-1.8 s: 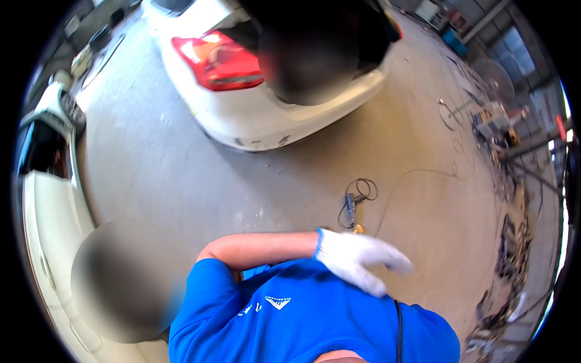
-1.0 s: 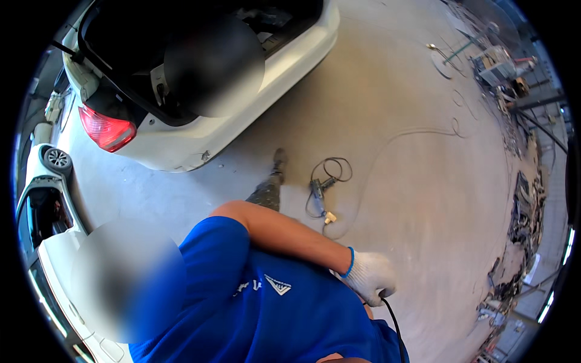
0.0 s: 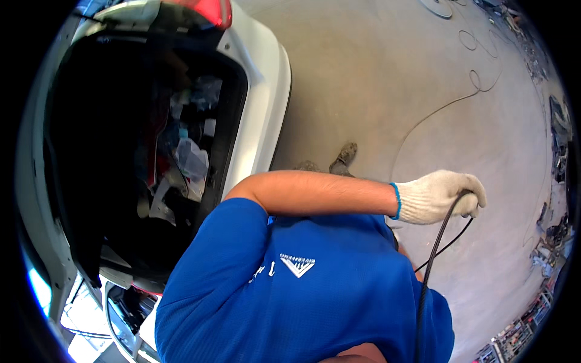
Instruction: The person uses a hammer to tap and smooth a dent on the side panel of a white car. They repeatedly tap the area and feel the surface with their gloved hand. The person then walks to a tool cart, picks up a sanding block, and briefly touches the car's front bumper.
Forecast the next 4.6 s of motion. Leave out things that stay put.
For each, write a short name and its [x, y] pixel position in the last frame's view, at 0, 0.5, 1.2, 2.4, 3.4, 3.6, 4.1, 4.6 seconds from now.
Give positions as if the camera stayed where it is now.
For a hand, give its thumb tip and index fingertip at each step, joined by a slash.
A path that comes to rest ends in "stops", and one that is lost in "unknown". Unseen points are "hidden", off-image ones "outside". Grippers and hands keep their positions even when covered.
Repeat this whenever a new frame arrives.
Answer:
metal body hammer: hidden [427, 104] [423, 17] outside outside outside outside outside
left hand: [475, 208]/[476, 205] [298, 79]/[295, 80] [303, 6]/[299, 10] outside/[304, 5] outside outside outside [356, 5]/[358, 13]
right hand: [399, 211]/[399, 215] [425, 92]/[422, 101] [422, 10]/[419, 15] outside outside outside outside outside

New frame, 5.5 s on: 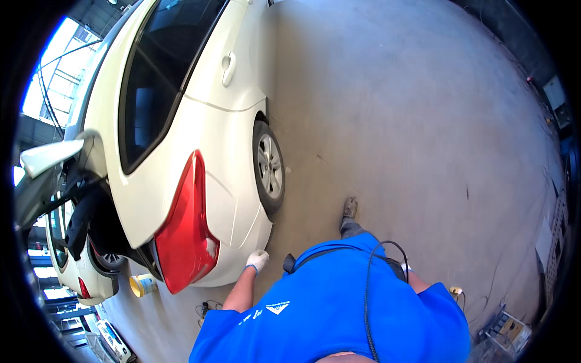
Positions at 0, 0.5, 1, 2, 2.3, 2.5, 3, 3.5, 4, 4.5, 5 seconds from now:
metal body hammer: [395, 177] [387, 137] [370, 84] [337, 17] outside outside [329, 7] [328, 9] [329, 9] [328, 10] [326, 2]
left hand: [268, 255]/[269, 256] [276, 200]/[276, 203] [280, 88]/[281, 92] [274, 9]/[272, 8] outside [269, 5]/[265, 2] [289, 12]/[287, 2] outside outside outside outside
right hand: [389, 268]/[392, 267] [381, 137]/[382, 139] [385, 117]/[389, 122] [332, 17]/[334, 18] outside/[326, 1] outside [326, 6]/[327, 6] [324, 6]/[325, 9] [325, 7]/[326, 10] [324, 8]/[325, 10] outside/[324, 4]

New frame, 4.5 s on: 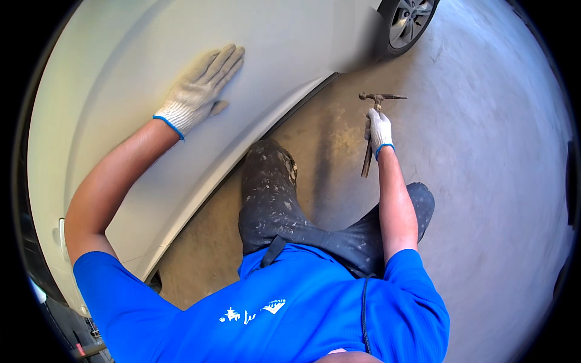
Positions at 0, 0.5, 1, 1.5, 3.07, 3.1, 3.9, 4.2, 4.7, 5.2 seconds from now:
metal body hammer: [375, 120] [371, 113] [337, 79] [326, 81] [361, 99] [354, 103] [341, 93] [331, 71] [316, 66] [323, 62]
left hand: [224, 103]/[239, 56] [294, 51]/[318, 15] [205, 124]/[213, 92] [209, 119]/[212, 104] [257, 62]/[273, 9] [266, 54]/[284, 2] [283, 63]/[308, 23] [230, 108]/[251, 61] [227, 107]/[243, 68] [228, 105]/[245, 66]
right hand: [371, 109]/[369, 115] [369, 103]/[364, 111] [330, 63]/[327, 65] [320, 66]/[314, 73] [353, 81]/[349, 90] [350, 87]/[347, 95] [337, 82]/[333, 88] [329, 61]/[320, 70] [314, 53]/[306, 71] [324, 48]/[316, 57]

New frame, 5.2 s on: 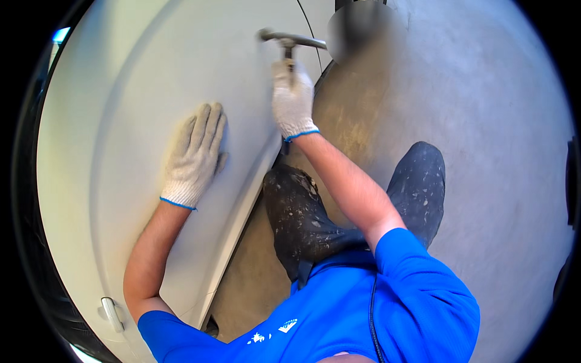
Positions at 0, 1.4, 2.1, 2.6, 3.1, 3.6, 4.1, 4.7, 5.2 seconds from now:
metal body hammer: [289, 74] [322, 83] [321, 101] [295, 90] [284, 87] [283, 86] [294, 79] [289, 89] [283, 84]
left hand: [222, 152]/[220, 111] [238, 76]/[234, 27] [247, 103]/[251, 54] [235, 142]/[238, 95] [216, 183]/[217, 159] [289, 253]/[278, 256] [304, 259]/[294, 265] stops
right hand: [283, 61]/[281, 72] [311, 73]/[311, 80] [312, 91]/[311, 99] [290, 76]/[284, 90] [289, 70]/[282, 86] [286, 74]/[281, 87] [291, 64]/[281, 81] [284, 75]/[283, 93] [282, 66]/[278, 87]

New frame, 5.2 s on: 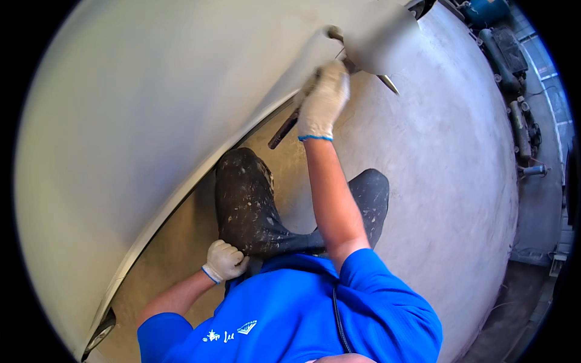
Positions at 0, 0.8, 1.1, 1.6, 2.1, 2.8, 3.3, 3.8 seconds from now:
metal body hammer: [331, 77] [334, 70] [353, 110] [311, 148] [308, 148] [309, 148] [321, 128] [348, 89]
left hand: [246, 259]/[234, 263] [245, 262]/[233, 263] [257, 158]/[276, 123] [281, 50]/[311, 15] [263, 75]/[294, 38] [239, 104]/[273, 68] [249, 97]/[282, 65] unknown
right hand: [344, 64]/[324, 77] [336, 55]/[322, 68] [356, 97]/[345, 108] [311, 133]/[306, 142] [307, 136]/[300, 146] [307, 135]/[301, 141] [323, 113]/[312, 122] [358, 79]/[342, 83]

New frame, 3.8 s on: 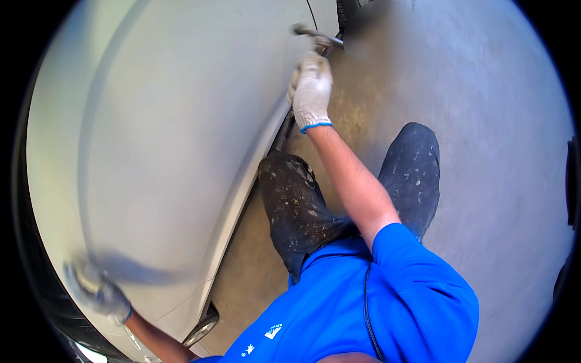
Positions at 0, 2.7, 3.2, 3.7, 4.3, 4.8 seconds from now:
metal body hammer: [310, 68] [275, 37] [271, 30] [334, 46] [342, 125] [347, 124]
right hand: [311, 54]/[303, 66] [270, 30]/[275, 44] [270, 15]/[274, 33] [323, 27]/[323, 43] [332, 112]/[333, 120] [338, 111]/[338, 119]

